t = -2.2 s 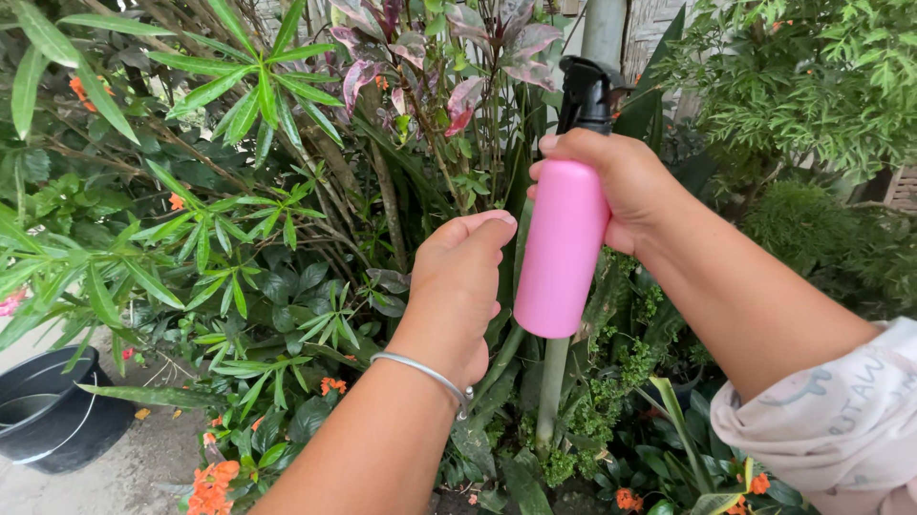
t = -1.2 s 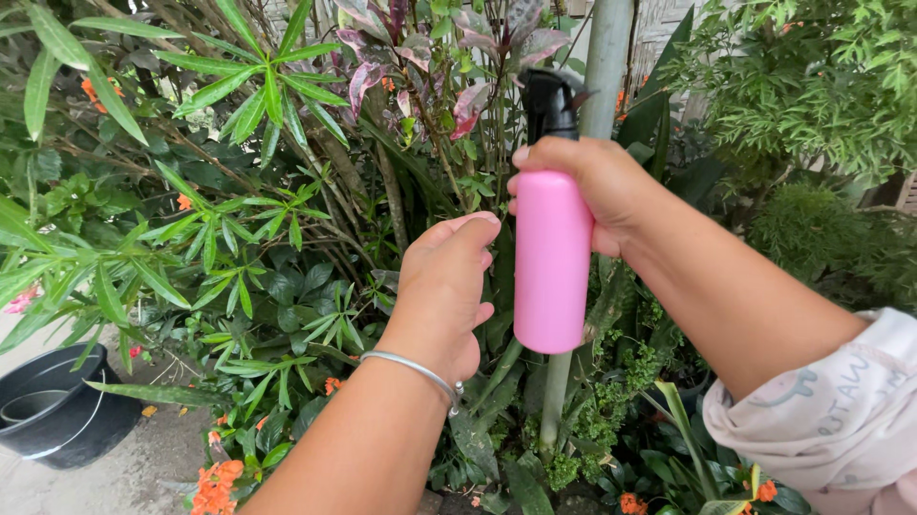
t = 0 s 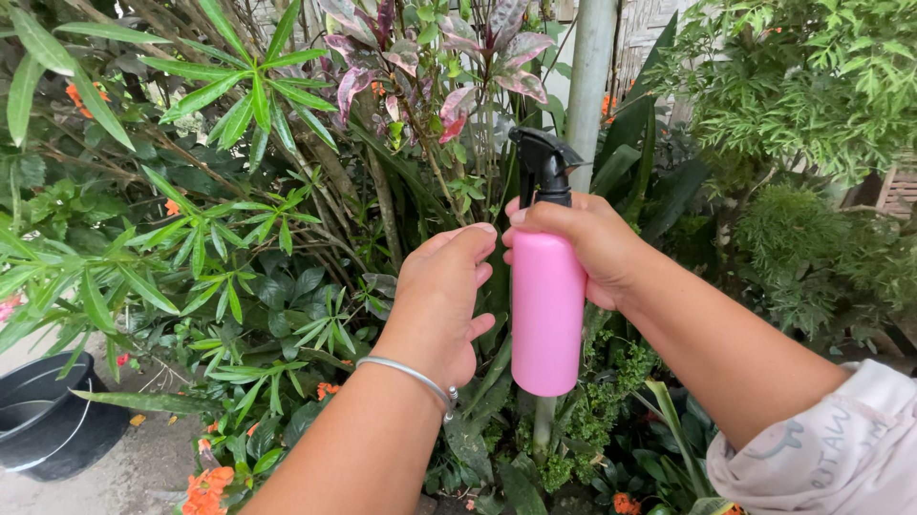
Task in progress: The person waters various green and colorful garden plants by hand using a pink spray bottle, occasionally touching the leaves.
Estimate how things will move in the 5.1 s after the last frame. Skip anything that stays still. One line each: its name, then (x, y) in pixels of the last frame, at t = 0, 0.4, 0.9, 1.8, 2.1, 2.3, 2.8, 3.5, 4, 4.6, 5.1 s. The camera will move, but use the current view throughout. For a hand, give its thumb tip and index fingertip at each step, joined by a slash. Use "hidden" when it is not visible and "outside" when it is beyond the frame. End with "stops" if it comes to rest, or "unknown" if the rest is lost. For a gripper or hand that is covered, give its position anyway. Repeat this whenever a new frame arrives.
pink spray bottle with black trigger: (546, 275) (529, 268) (496, 253) (487, 251) (495, 272) (489, 285) (488, 267) (475, 285) (479, 281) (458, 281) (418, 234)
left hand: (490, 224)/(491, 232) (472, 228)/(476, 236) (429, 212)/(435, 223) (412, 186)/(427, 197) (464, 189)/(465, 197) (500, 207)/(488, 194) (471, 169)/(485, 194) (469, 178)/(475, 209) (468, 175)/(470, 209) (433, 177)/(442, 200) (392, 134)/(401, 156)
right hand: (523, 216)/(513, 209) (504, 213)/(495, 206) (469, 191)/(464, 194) (455, 191)/(461, 195) (471, 208)/(467, 210) (467, 223)/(482, 214) (445, 253)/(483, 190) (452, 298)/(474, 247) (507, 289)/(521, 264) (516, 290)/(522, 270) (508, 285)/(512, 269)

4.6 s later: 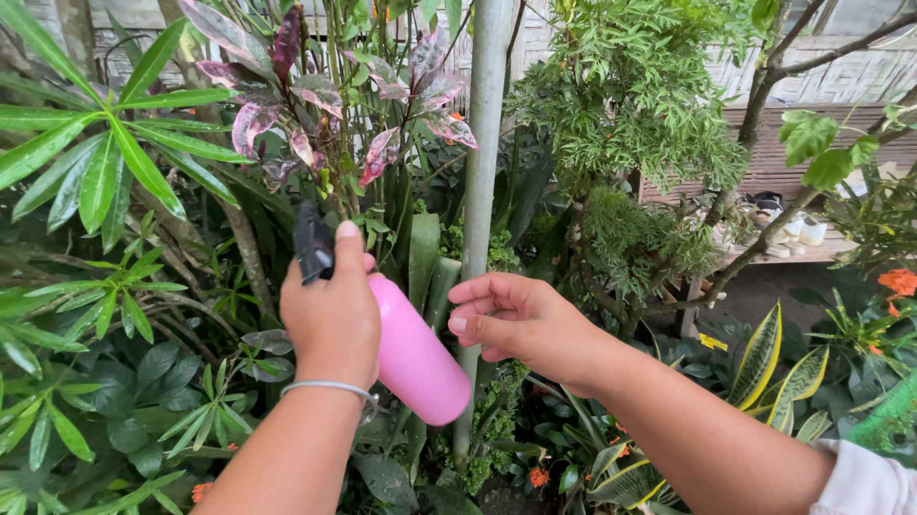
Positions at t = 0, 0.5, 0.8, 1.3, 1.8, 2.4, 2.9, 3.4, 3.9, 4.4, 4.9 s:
pink spray bottle with black trigger: (394, 329) (344, 290) (351, 325) (358, 343) (367, 355) (435, 385) (430, 382) (421, 321) (412, 333) (411, 339) (451, 356)
left hand: (347, 225)/(355, 246) (298, 184)/(303, 205) (317, 218)/(319, 245) (332, 242)/(333, 267) (339, 257)/(341, 279) (415, 267)/(410, 289) (458, 308)/(408, 301) (328, 281)/(366, 299) (321, 289)/(364, 306) (314, 285)/(359, 305) (304, 286)/(346, 305)
right hand: (462, 325)/(454, 302) (455, 323)/(445, 303) (460, 324)/(450, 306) (459, 328)/(448, 313) (456, 335)/(445, 321) (405, 352)/(396, 290) (383, 362)/(383, 318) (379, 272)/(380, 269) (371, 297)/(369, 284) (363, 291)/(362, 275) (409, 296)/(411, 295)

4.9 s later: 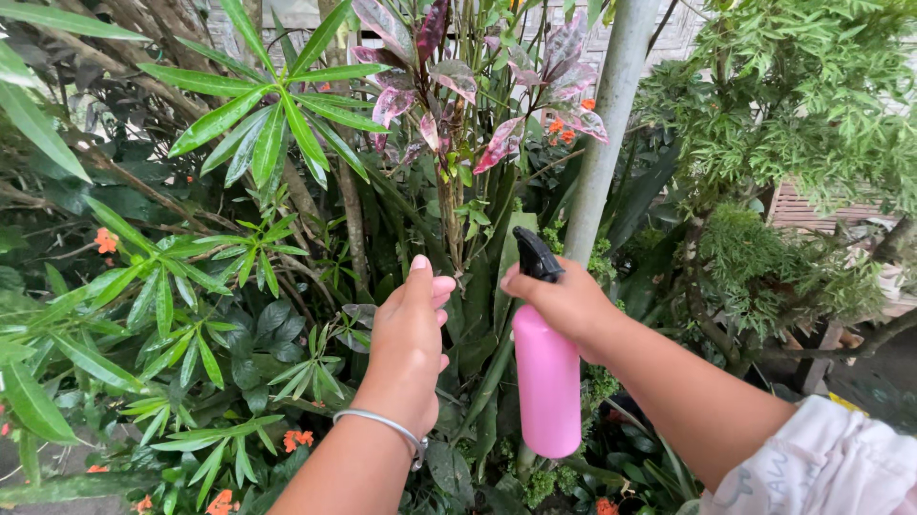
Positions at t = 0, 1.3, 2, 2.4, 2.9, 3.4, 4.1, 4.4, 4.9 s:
pink spray bottle with black trigger: (545, 352) (524, 348) (531, 337) (517, 313) (509, 310) (508, 314) (501, 338) (498, 338) (533, 356)
left hand: (420, 260)/(450, 285) (423, 277)/(437, 297) (400, 291)/(413, 309) (370, 303)/(379, 319) (369, 310)/(375, 324) (394, 313)/(399, 321) (458, 326)/(453, 329) (541, 383)/(495, 339) (565, 408)/(531, 351)
right hand: (510, 286)/(511, 285) (493, 295)/(487, 276) (501, 287)/(501, 280) (485, 263)/(491, 271) (478, 261)/(486, 269) (481, 269)/(483, 264) (479, 293)/(474, 269) (477, 296)/(479, 264) (504, 350)/(516, 289)

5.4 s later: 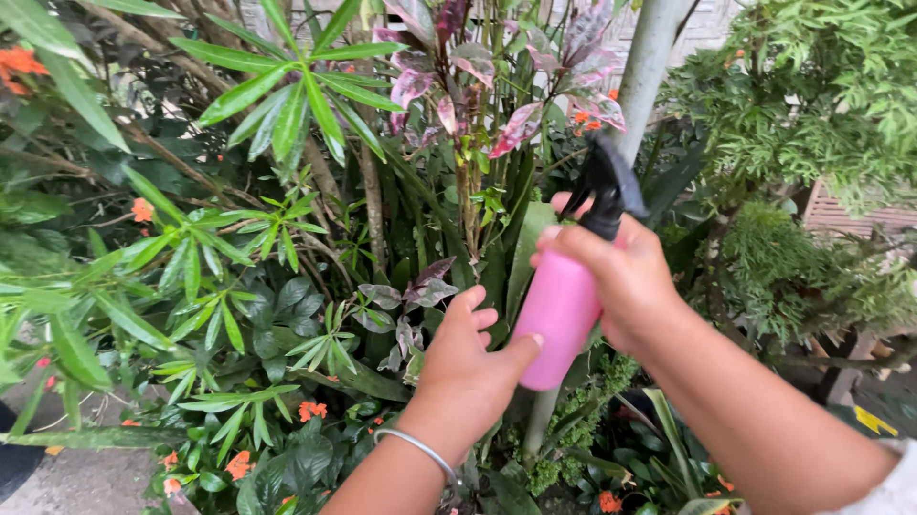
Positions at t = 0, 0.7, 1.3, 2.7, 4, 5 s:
pink spray bottle with black trigger: (566, 283) (557, 280) (532, 309) (494, 286) (443, 286) (436, 368)
left hand: (538, 340)/(479, 287) (513, 322)/(497, 308) (512, 340)/(489, 297) (475, 232)/(469, 227) (443, 192)/(438, 213) (474, 259)/(454, 283)
right hand: (556, 235)/(558, 206) (536, 233)/(535, 216) (509, 268)/(498, 252) (513, 377)/(519, 325) (529, 346)/(523, 296) (533, 358)/(523, 324)

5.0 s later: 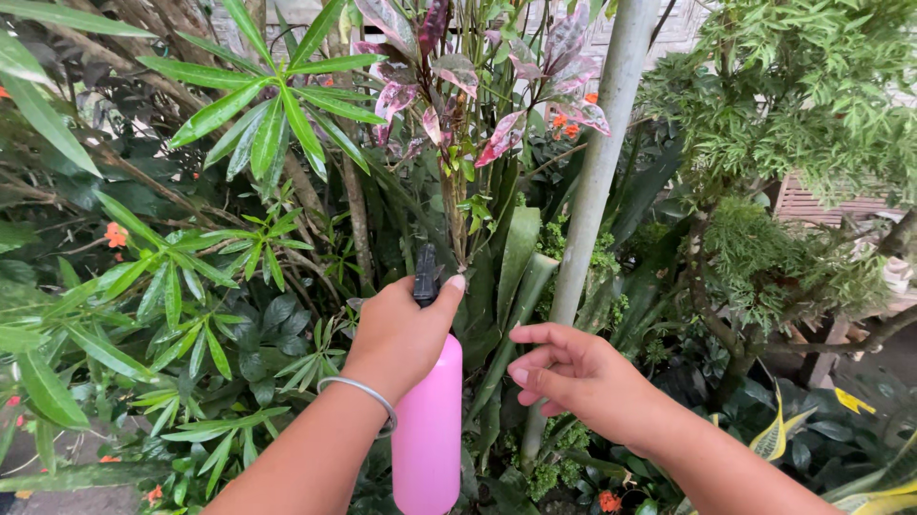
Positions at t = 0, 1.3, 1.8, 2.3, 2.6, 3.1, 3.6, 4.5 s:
pink spray bottle with black trigger: (427, 393) (443, 384) (487, 374) (569, 349) (615, 340) (593, 308) (533, 186) (591, 250)
left hand: (459, 279)/(439, 303) (481, 302)/(467, 307) (528, 293)/(501, 291) (608, 270)/(569, 278) (653, 275)/(609, 280) (634, 289)/(573, 247) (552, 281)/(512, 276) (562, 269)/(531, 264)
right hand: (525, 375)/(512, 340) (442, 361)/(458, 298) (480, 344)/(487, 292) (549, 316)/(541, 281) (586, 313)/(579, 289) (580, 249)/(568, 247) (524, 113)/(525, 123) (567, 186)/(556, 188)

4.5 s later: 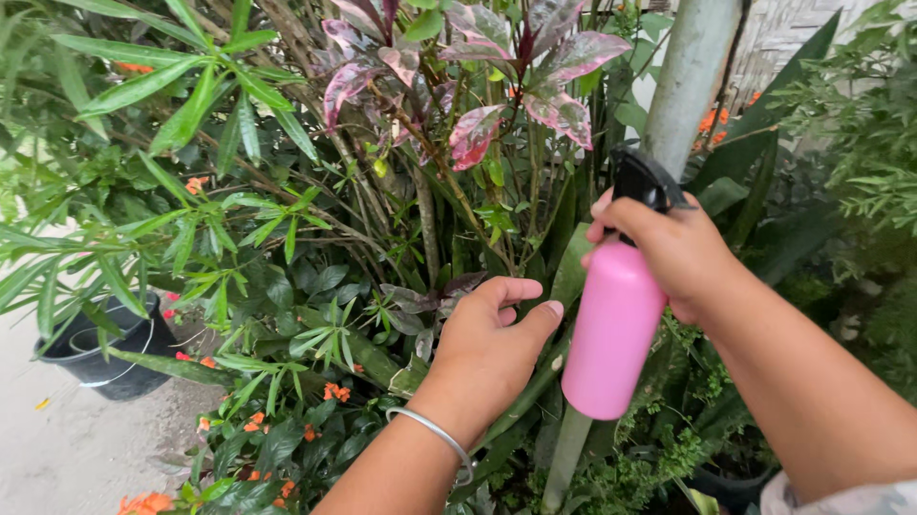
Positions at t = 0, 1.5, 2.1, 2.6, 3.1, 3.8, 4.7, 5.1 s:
pink spray bottle with black trigger: (622, 296) (655, 389) (608, 390) (636, 331) (798, 390) (853, 420) (885, 428) (878, 419)
left hand: (555, 309)/(535, 293) (595, 296)/(576, 282) (498, 274)/(503, 274) (518, 268)/(523, 271) (600, 317)/(601, 310) (660, 358)/(658, 355) (644, 251)/(592, 200) (643, 263)/(589, 221)
right hand: (604, 209)/(598, 208) (642, 337)/(629, 296) (568, 336)/(563, 325) (604, 273)/(598, 264) (802, 317)/(802, 294) (859, 350)/(856, 333) (863, 354)/(855, 347) (862, 353)/(858, 347)

